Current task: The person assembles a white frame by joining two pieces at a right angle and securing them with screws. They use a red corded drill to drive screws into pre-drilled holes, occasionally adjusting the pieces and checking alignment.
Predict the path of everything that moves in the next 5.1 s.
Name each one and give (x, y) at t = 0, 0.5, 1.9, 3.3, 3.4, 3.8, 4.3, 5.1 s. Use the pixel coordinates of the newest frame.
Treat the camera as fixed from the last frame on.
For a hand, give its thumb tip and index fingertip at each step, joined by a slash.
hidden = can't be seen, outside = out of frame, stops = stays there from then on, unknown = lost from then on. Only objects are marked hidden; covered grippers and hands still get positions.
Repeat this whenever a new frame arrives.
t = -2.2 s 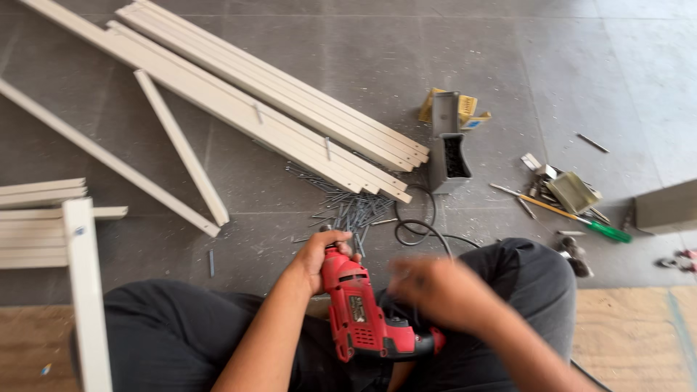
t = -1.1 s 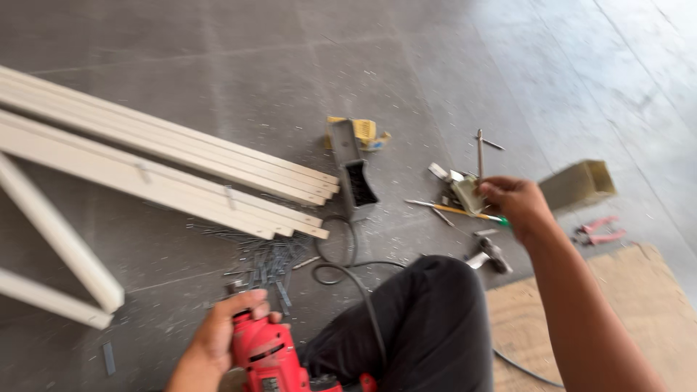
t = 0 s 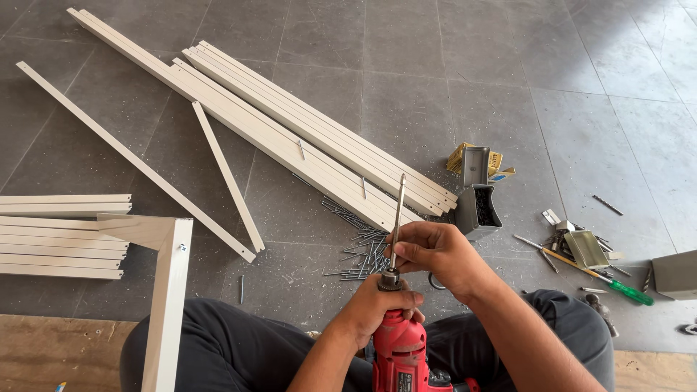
red corded drill: (401, 357) (400, 356) (363, 296) (363, 296) (362, 296) (363, 292) (384, 276) (445, 253)
long screwdriver bit: (397, 220) (387, 224) (293, 179) (287, 183) (287, 185) (287, 186) (283, 172) (306, 206)
white L-shaped frame assembly: (167, 310) (167, 310) (167, 310) (167, 310) (167, 310) (167, 310) (167, 310) (200, 288)
left hand: (417, 300)/(405, 304) (412, 295)/(406, 300) (344, 229)/(335, 244) (342, 231)/(336, 242) (341, 231)/(335, 243) (341, 232)/(336, 242) (352, 203)/(350, 215) (202, 189)/(205, 195)
right hand: (396, 247)/(388, 243) (391, 257)/(386, 258) (395, 314)/(395, 291) (398, 311)/(397, 293) (399, 311)/(396, 293) (400, 316)/(398, 291) (403, 309)/(410, 264) (480, 274)/(442, 238)

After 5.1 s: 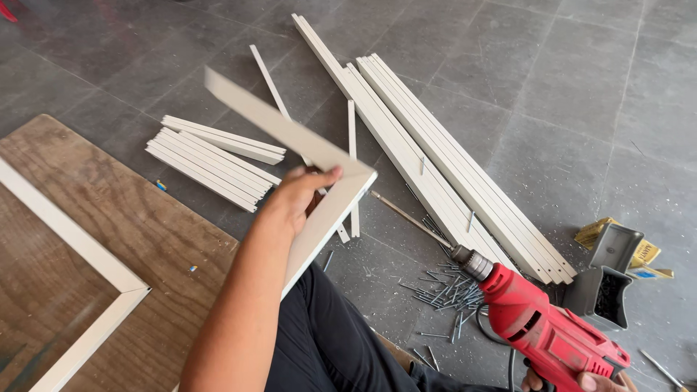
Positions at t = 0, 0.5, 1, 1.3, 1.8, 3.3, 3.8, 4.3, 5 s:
red corded drill: (544, 329) (555, 338) (545, 347) (541, 341) (526, 341) (518, 324) stops
long screwdriver bit: (412, 220) (429, 228) (418, 238) (418, 234) (409, 234) (405, 224) stops
white L-shaped frame assembly: (305, 248) (328, 245) (326, 242) (324, 244) (321, 245) stops
left hand: (338, 172)/(336, 178) (369, 187)/(359, 186) (366, 185)/(360, 187) (365, 185)/(358, 187) (360, 186)/(355, 189) (356, 182)/(353, 187) (357, 181)/(353, 184) (350, 175)/(351, 185) (355, 180)/(353, 182)
right hand: (582, 372)/(545, 312) (594, 374)/(559, 338) (583, 383)/(550, 343) (582, 377)/(545, 335) (558, 372)/(535, 331) (542, 354)/(522, 315) (540, 351)/(521, 312) (539, 354)/(521, 318) (538, 354)/(527, 313)

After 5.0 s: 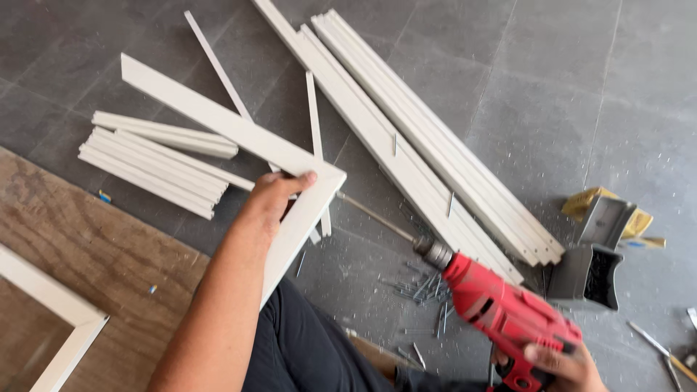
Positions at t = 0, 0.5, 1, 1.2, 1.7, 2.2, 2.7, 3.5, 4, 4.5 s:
red corded drill: (505, 313) (498, 311) (502, 319) (489, 309) (424, 300) (415, 295) stops
long screwdriver bit: (377, 218) (373, 216) (388, 221) (397, 213) (359, 221) (348, 242) stops
white L-shaped frame assembly: (284, 246) (286, 242) (295, 246) (295, 247) (293, 244) (305, 257) (227, 314) (260, 291) (279, 277) (275, 274)
left hand: (315, 174)/(315, 174) (314, 176)/(313, 179) (323, 180)/(324, 183) (328, 181)/(327, 189) (325, 181)/(328, 187) (351, 188)/(343, 204) (183, 342)/(212, 380) unknown
right hand: (526, 347)/(513, 296) (519, 349)/(506, 295) (539, 341)/(506, 300) (518, 321)/(484, 305) (440, 296)/(420, 295) (403, 270)/(420, 220) (359, 202)/(341, 177) (238, 214)/(257, 141) (322, 216)/(323, 203) (346, 180)/(336, 183)

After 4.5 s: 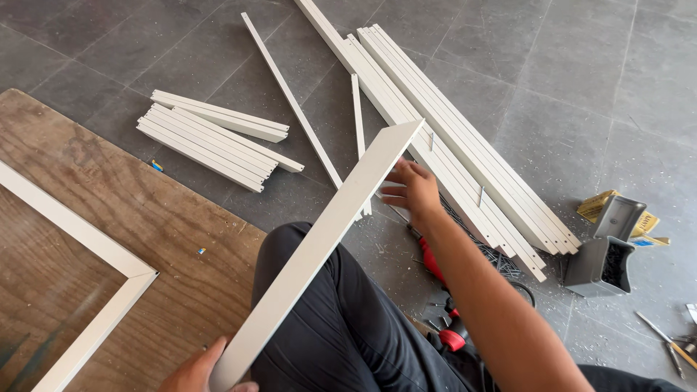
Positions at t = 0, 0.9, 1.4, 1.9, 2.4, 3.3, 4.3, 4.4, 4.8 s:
white L-shaped frame assembly: (316, 250) (385, 240) stops
short white mitred frame piece: (359, 136) (378, 90) (340, 96) (335, 81) (330, 89) (333, 97) (332, 98) (330, 99) (335, 102)
left hand: (243, 364)/(238, 325) (383, 153)/(375, 152) (399, 128)/(405, 137) (395, 135)/(397, 139) (391, 144)/(391, 146) (391, 144)/(393, 149) (388, 145)/(389, 150) (388, 144)/(389, 150) (393, 152)/(391, 158)
right hand: (399, 165)/(385, 169) (420, 124)/(417, 130) (424, 127)/(421, 122) outside outside outside outside outside (507, 232)/(511, 219)

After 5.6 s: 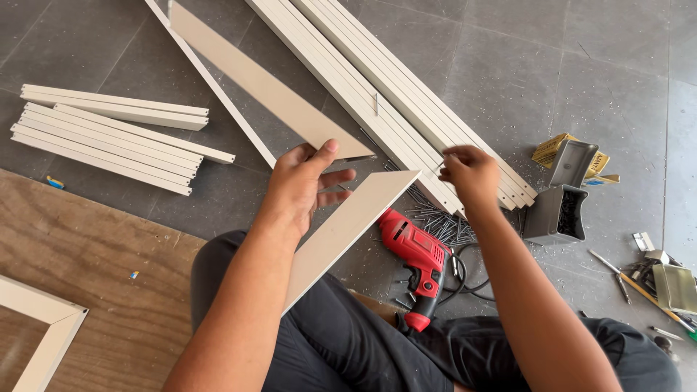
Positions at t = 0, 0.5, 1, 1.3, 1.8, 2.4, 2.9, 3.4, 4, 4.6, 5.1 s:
red corded drill: (414, 246) (414, 246) (414, 246) (414, 246) (414, 246) (414, 246) (414, 246) (414, 246) (414, 246) (416, 235) (578, 224)
white L-shaped frame assembly: (330, 242) (330, 242) (330, 242) (330, 242) (330, 242) (330, 242) (330, 242) (330, 242) (330, 242) (327, 240) (309, 207)
short white mitred frame piece: (267, 87) (277, 94) (280, 93) (280, 86) (283, 84) (280, 86) (281, 83) (277, 79) (276, 75) (272, 70) (237, 38)
long silver screw: (441, 164) (474, 285) (452, 263) (425, 231) (404, 205) (403, 200) (404, 200) (407, 193) (407, 189) (406, 187) (382, 151)
left hand: (334, 142)/(338, 148) (348, 144)/(348, 152) (351, 145)/(352, 154) (357, 146)/(358, 154) (366, 147)/(361, 155) (364, 147)/(362, 153) (367, 146)/(362, 153) (367, 148)/(362, 153) (367, 149)/(360, 153) (370, 152)/(363, 145) (349, 119)/(344, 117)
right hand: (448, 161)/(446, 151) (467, 223)/(460, 211) (447, 216)/(440, 207) (429, 205)/(423, 195) (420, 195)/(416, 187) (419, 197)/(417, 187) (417, 199)/(417, 188) (414, 196)/(421, 194) (451, 206)/(442, 212) (433, 248)/(421, 248) (611, 271)/(563, 220)

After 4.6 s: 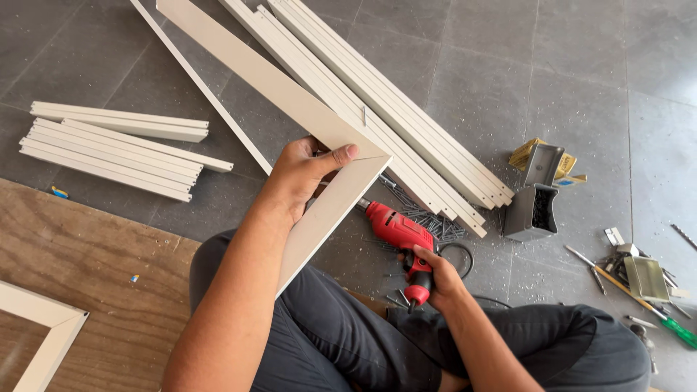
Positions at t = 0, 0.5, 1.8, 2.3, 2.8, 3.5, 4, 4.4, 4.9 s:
red corded drill: (402, 233) (534, 206) (569, 272) (555, 270) (553, 267) (544, 258) (541, 258) (535, 256) (531, 252)
long screwdriver bit: hidden (455, 69) (406, 176) (397, 170) (395, 170) (389, 168) (390, 169) (385, 167) (381, 164)
white L-shaped frame assembly: (316, 226) (301, 199) (295, 200) (291, 197) (291, 196) (290, 199) (294, 201) (291, 201) (288, 201)
short white mitred frame piece: (267, 81) (237, 55) (238, 65) (248, 81) (226, 69) (229, 73) (240, 76) (231, 77) (236, 79)
long silver screw: (387, 181) (365, 151) (356, 149) (343, 143) (345, 145) (343, 144) (347, 147) (342, 145) (339, 143)
left hand: (353, 149)/(348, 147) (334, 123)/(331, 123) (322, 125)/(316, 133) (312, 121)/(309, 131) (315, 122)/(313, 128) (311, 122)/(311, 128) (318, 125)/(317, 132) (313, 122)/(313, 132) (311, 120)/(311, 135)
right hand: (419, 246)/(408, 248) (567, 249)/(528, 210) (596, 320)/(577, 256) (586, 295)/(540, 256) (568, 301)/(544, 249) (560, 289)/(538, 242) (549, 297)/(531, 238) (543, 295)/(529, 237) (539, 292)/(525, 235)

